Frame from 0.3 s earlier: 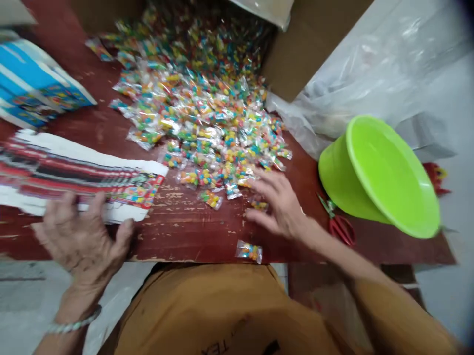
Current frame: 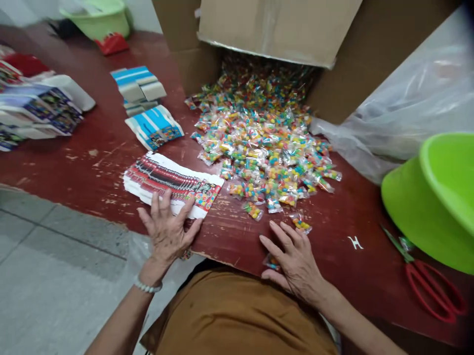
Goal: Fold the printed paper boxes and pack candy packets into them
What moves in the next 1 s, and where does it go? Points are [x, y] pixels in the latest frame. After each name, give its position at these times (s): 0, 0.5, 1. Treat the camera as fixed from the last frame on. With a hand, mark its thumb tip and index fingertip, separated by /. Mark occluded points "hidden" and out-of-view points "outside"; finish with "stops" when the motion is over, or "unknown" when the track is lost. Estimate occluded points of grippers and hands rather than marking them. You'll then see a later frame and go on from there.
small clear candy packet: [272, 262] [269, 247] [267, 249]
left hand: [198, 216]/[193, 199] [209, 207]/[199, 197] [210, 205]/[200, 196]
right hand: [263, 271]/[263, 242] [266, 239]/[265, 222] [262, 246]/[257, 228]

